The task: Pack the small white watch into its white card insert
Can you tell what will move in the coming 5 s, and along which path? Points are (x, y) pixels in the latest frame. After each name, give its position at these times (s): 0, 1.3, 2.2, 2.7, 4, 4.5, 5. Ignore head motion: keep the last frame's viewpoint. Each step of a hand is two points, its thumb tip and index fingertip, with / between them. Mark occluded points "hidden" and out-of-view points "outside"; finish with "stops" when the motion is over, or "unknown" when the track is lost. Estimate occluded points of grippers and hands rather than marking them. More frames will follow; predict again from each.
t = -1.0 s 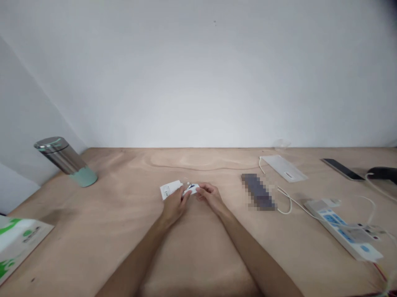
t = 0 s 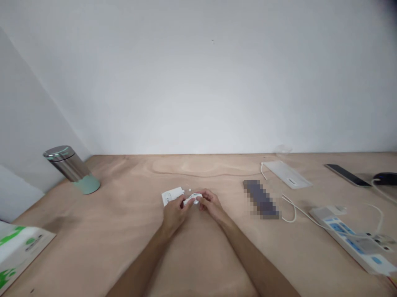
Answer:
white card insert packet: (172, 196) (191, 199) (189, 201) (189, 200) (191, 194) (193, 197) (191, 198)
left hand: (192, 198)/(186, 203) (193, 207)/(191, 192) (194, 206)/(193, 197) (192, 206)/(193, 198) (183, 197)/(178, 187) (187, 201)/(187, 195) (186, 200)/(187, 195)
right hand: (197, 196)/(197, 195) (200, 192)/(201, 197) (200, 194)/(196, 196) (199, 196)/(198, 186) (201, 194)/(199, 190) (205, 196)/(203, 188) (205, 199)/(198, 194)

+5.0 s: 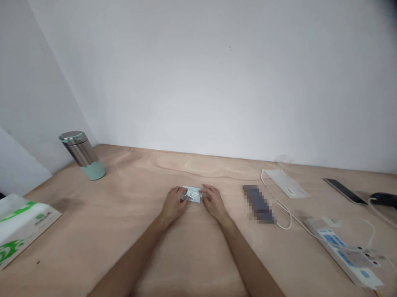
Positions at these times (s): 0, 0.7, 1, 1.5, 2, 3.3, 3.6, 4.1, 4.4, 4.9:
small white watch: (194, 195) hidden hidden hidden hidden hidden hidden hidden hidden (203, 201)
left hand: (187, 196)/(189, 192) (182, 196)/(183, 184) (183, 193)/(182, 184) (184, 190)/(181, 182) (183, 192)/(184, 189) (197, 205)/(195, 187) (196, 204)/(194, 188) (197, 204)/(196, 192) (197, 204)/(196, 192) (194, 206)/(194, 194)
right hand: (205, 197)/(199, 191) (201, 197)/(196, 192) (200, 198)/(196, 194) (201, 194)/(200, 193) (202, 196)/(202, 188) (203, 200)/(199, 194) (203, 200)/(198, 197) (202, 198)/(199, 196) (202, 197)/(201, 197) (208, 198)/(207, 197)

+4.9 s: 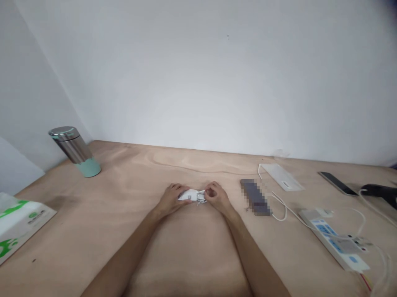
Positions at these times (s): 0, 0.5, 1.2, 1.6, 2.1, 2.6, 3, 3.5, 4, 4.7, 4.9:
small white watch: (201, 196) (198, 197) (196, 193) (198, 193) (196, 196) (197, 195) (205, 187) (191, 188) stops
left hand: (191, 200)/(192, 189) (189, 200)/(191, 189) (185, 196)/(186, 186) (185, 197)/(186, 186) (185, 197)/(185, 186) (184, 197)/(185, 186) (186, 197)/(186, 185) (186, 191)/(188, 185) (183, 188)/(185, 185) (187, 192)/(188, 183) (186, 192)/(186, 185)
right hand: (206, 192)/(204, 192) (204, 196)/(201, 195) (202, 196)/(202, 194) (203, 198)/(199, 190) (203, 199)/(200, 199) (202, 201)/(200, 198) (209, 193)/(212, 192) (193, 193)/(197, 192) (192, 192)/(192, 186) stops

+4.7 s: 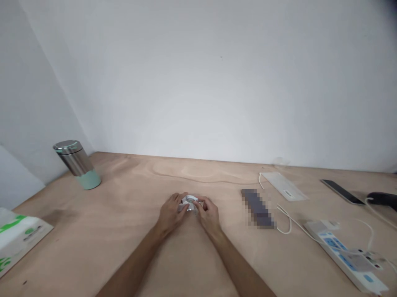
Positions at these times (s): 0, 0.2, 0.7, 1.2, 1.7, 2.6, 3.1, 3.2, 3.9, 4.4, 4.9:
small white watch: (190, 200) (190, 200) (189, 201) (189, 202) (192, 202) (192, 199) (191, 199) (191, 199) (200, 197) (198, 200) (196, 200)
left hand: (186, 204)/(188, 194) (186, 204)/(186, 196) (184, 204)/(186, 195) (183, 204)/(185, 199) (187, 206)/(190, 200) (184, 205)/(190, 199) (184, 201)/(187, 198) (184, 201)/(187, 198) (190, 213)/(188, 193) stops
right hand: (195, 201)/(194, 198) (194, 202)/(194, 196) (193, 202)/(191, 197) (195, 200)/(193, 197) (200, 202)/(195, 198) (198, 200)/(195, 196) (196, 202)/(193, 198) (196, 202)/(193, 198) (205, 197)/(210, 193) (203, 199)/(207, 195) (202, 198)/(202, 200)

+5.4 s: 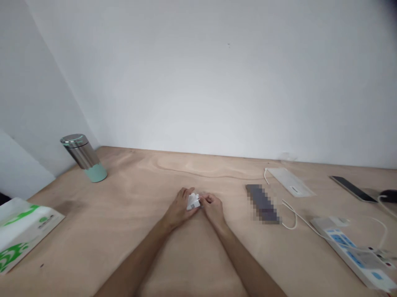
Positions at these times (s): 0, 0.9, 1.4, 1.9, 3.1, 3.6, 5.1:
white card insert packet: (192, 202) (193, 201) (192, 198) (193, 199) (197, 194) (196, 197) (197, 197)
left hand: (197, 206)/(196, 189) (199, 206)/(193, 202) (195, 206)/(196, 199) (187, 208)/(194, 198) (188, 199)/(188, 190) (189, 201)/(191, 193) (185, 196)/(188, 193)
right hand: (200, 196)/(199, 199) (201, 197)/(204, 186) (201, 196)/(200, 189) (204, 198)/(199, 195) (206, 193)/(207, 190) (206, 195)/(206, 196) (207, 195)/(206, 190)

